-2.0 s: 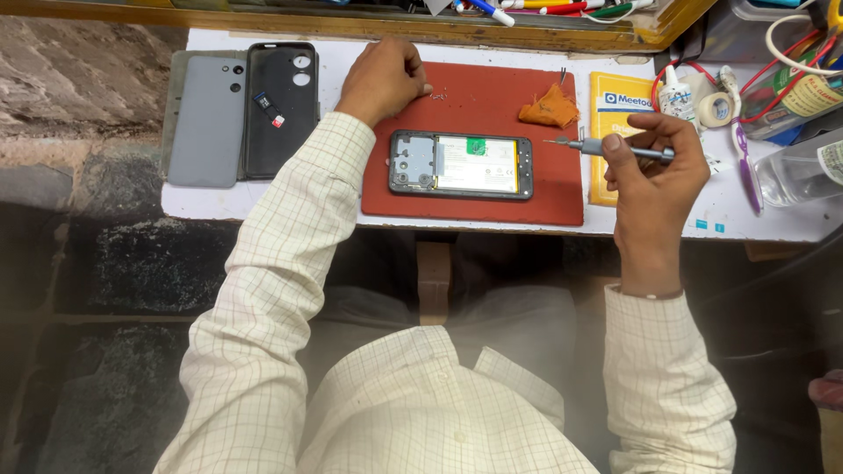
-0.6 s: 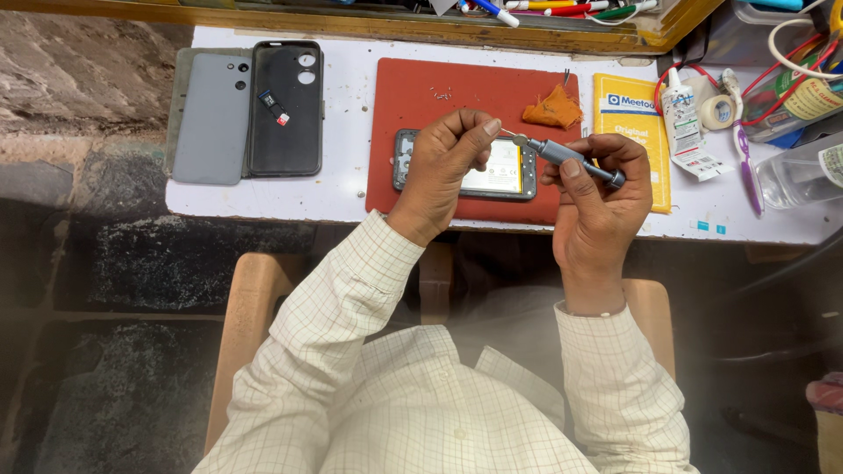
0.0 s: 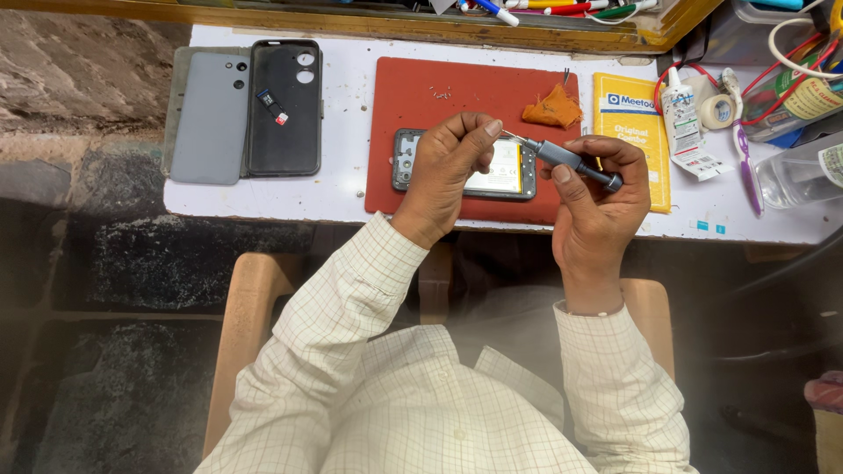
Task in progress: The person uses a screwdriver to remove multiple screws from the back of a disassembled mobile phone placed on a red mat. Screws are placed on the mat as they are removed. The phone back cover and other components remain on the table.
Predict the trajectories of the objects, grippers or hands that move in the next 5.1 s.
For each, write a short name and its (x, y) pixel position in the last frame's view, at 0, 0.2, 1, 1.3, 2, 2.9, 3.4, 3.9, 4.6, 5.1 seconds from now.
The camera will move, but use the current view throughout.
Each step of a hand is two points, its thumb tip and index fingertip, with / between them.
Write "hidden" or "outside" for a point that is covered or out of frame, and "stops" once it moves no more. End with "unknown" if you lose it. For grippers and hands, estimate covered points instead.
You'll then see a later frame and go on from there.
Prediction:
grey precision screwdriver: (566, 159) (567, 159) (584, 128) (576, 130) (554, 119) (554, 117) (559, 117) (561, 114) (550, 121) (552, 119)
left hand: (495, 127)/(495, 134) (493, 129)/(493, 136) (419, 201)/(410, 128) (419, 201)/(407, 125) stops
right hand: (557, 168)/(592, 146) (558, 169)/(592, 147) (572, 135)/(587, 97) (564, 138)/(577, 101) (547, 134)/(543, 90) (535, 128)/(528, 92) (539, 129)/(554, 73) (547, 133)/(587, 68) (545, 131)/(567, 83) (538, 129)/(574, 84)

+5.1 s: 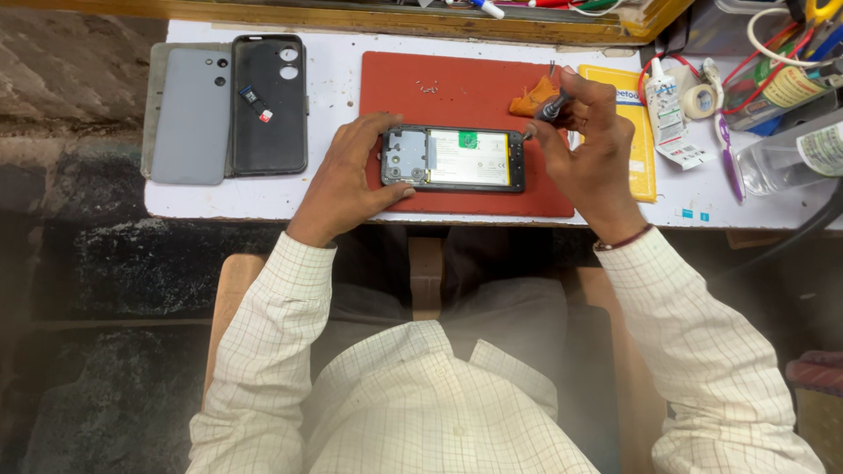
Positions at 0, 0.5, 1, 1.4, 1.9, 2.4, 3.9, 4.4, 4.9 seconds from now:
grey precision screwdriver: (547, 112) (543, 116) (544, 111) (564, 110) (645, 129) (641, 141) (587, 128) (597, 116) (570, 111)
left hand: (412, 193)/(397, 120) (411, 193)/(398, 120) (411, 194)/(398, 121) (469, 191)/(448, 128) (539, 211)/(524, 139) (430, 81)/(417, 79) (502, 141)/(481, 130) (481, 144)/(464, 125) (404, 201)/(394, 141)
right hand: (533, 122)/(569, 77) (541, 126)/(557, 79) (530, 129)/(566, 69) (533, 118)/(586, 74) (630, 130)/(694, 111) (639, 132)/(707, 118) (587, 124)/(657, 113) (577, 124)/(660, 100) (553, 118)/(609, 89)

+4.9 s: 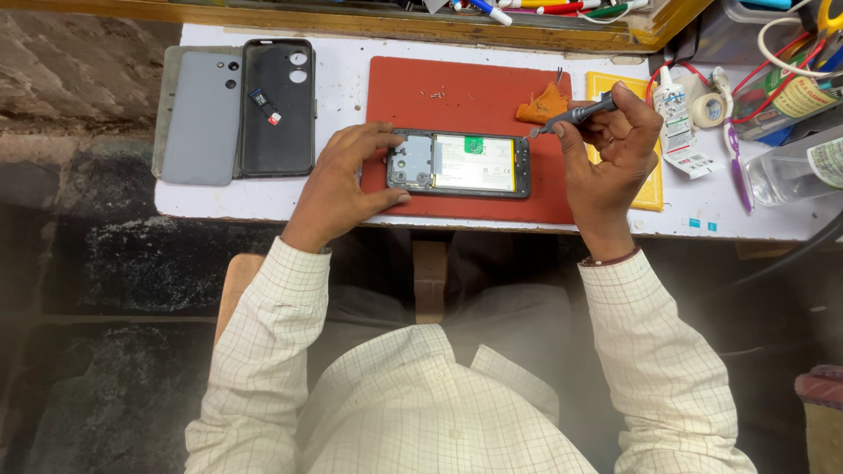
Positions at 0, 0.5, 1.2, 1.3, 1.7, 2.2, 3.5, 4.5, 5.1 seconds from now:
grey precision screwdriver: (574, 116) (569, 117) (549, 103) (545, 104) (549, 104) (557, 102) (547, 107) (562, 114) (530, 167)
left hand: (407, 202)/(398, 143) (407, 202)/(397, 142) (408, 199)/(397, 140) (408, 199)/(397, 140) (407, 199)/(397, 143) (408, 196)/(398, 144) (431, 89)/(408, 87) (384, 157)/(363, 143) (450, 147)/(426, 144)
right hand: (558, 123)/(614, 95) (552, 125)/(604, 94) (532, 115)/(569, 72) (532, 113)/(565, 72) (532, 112)/(570, 68) (537, 110)/(570, 62) (527, 112)/(532, 84) (544, 116)/(572, 85) (525, 175)/(563, 157)

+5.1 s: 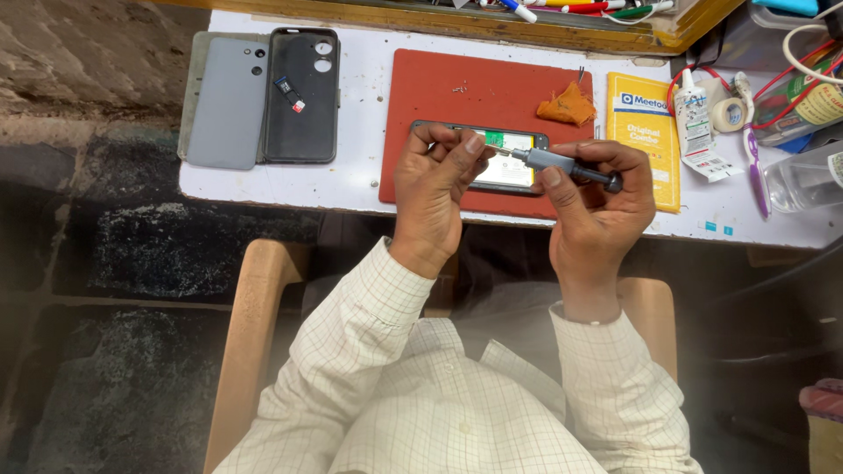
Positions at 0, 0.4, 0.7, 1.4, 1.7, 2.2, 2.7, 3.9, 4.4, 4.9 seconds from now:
grey precision screwdriver: (553, 163) (562, 163) (552, 166) (561, 163) (564, 156) (491, 162) (481, 160) (466, 154) stops
tiny screw: (483, 144) (497, 138) (493, 140) (500, 156) (497, 150) hidden hidden hidden hidden hidden
left hand: (474, 142)/(450, 138) (486, 135)/(461, 129) (482, 140)/(459, 137) (487, 153)/(464, 141) (458, 145)/(438, 123) (424, 195)/(409, 126) stops
right hand: (548, 170)/(587, 154) (549, 173)/(594, 165) (540, 177)/(581, 166) (554, 161)/(590, 141) (562, 153)/(597, 130) (480, 174)/(492, 143) (471, 169)/(475, 140) (454, 167)/(459, 141) (452, 164)/(462, 145) (455, 157)/(463, 139)

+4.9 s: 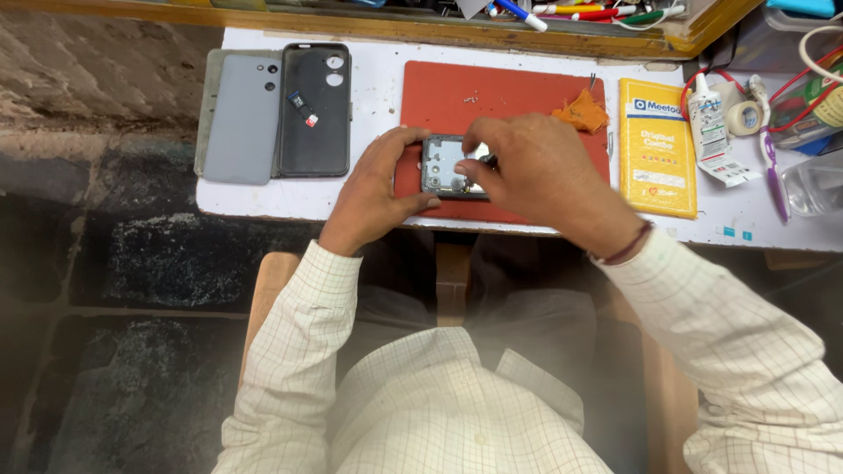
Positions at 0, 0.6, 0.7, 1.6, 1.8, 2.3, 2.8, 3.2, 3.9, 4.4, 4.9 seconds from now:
grey precision screwdriver: (483, 163) (470, 165) (470, 167) (645, 182) (639, 180) (595, 166) (549, 165) (548, 166) (505, 149) (499, 149) (478, 135)
left hand: (438, 207)/(424, 135) (437, 208)/(425, 137) (438, 209)/(426, 137) (470, 93)/(457, 99) (470, 88)/(458, 96) (467, 131)/(451, 118) (483, 160)/(463, 127) (484, 165)/(466, 136) (433, 178)/(428, 154) stops
right hand: (468, 168)/(477, 149) (467, 177)/(447, 141) (466, 171)/(453, 140) (644, 180)/(676, 162) (638, 180)/(670, 162) (598, 170)/(628, 146) (549, 165)/(575, 138) (547, 167)/(574, 138) (489, 159)/(497, 123) (483, 159)/(491, 122) (462, 150)/(457, 111)

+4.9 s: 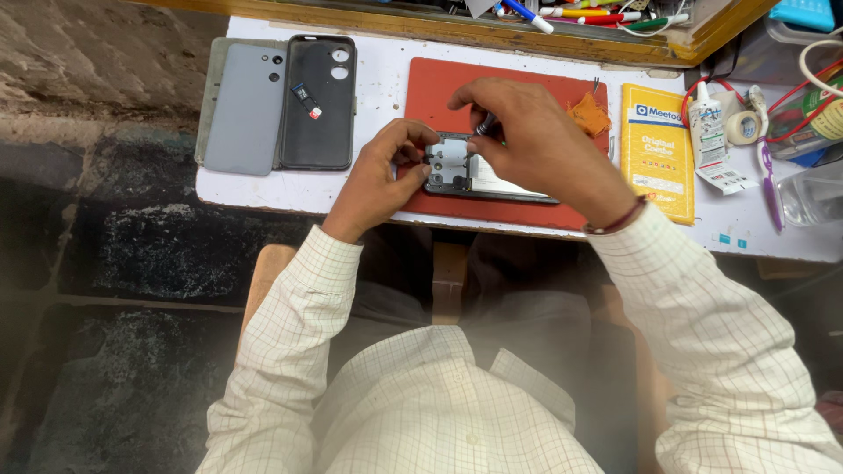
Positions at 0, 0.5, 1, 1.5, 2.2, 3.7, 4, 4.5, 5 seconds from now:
grey precision screwdriver: (483, 129) (471, 135) (481, 130) (476, 133) (481, 137) (632, 183) (619, 166) (556, 157) (554, 157)
tiny screw: hidden hidden hidden hidden hidden hidden (462, 106) (486, 141) (485, 143)
left hand: (430, 170)/(433, 143) (459, 167)/(446, 110) (440, 207)/(440, 126) (441, 206)/(439, 123) (439, 205)/(438, 122) (471, 93)/(460, 95) (460, 110)/(447, 105) (481, 145)/(459, 138) (481, 146)/(459, 138)
right hand: (467, 144)/(463, 105) (461, 150)/(447, 112) (457, 140)/(460, 112) (456, 146)/(458, 121) (461, 153)/(459, 121) (627, 181)/(657, 167) (614, 164)/(644, 149) (559, 160)/(588, 139) (549, 166)/(583, 138)

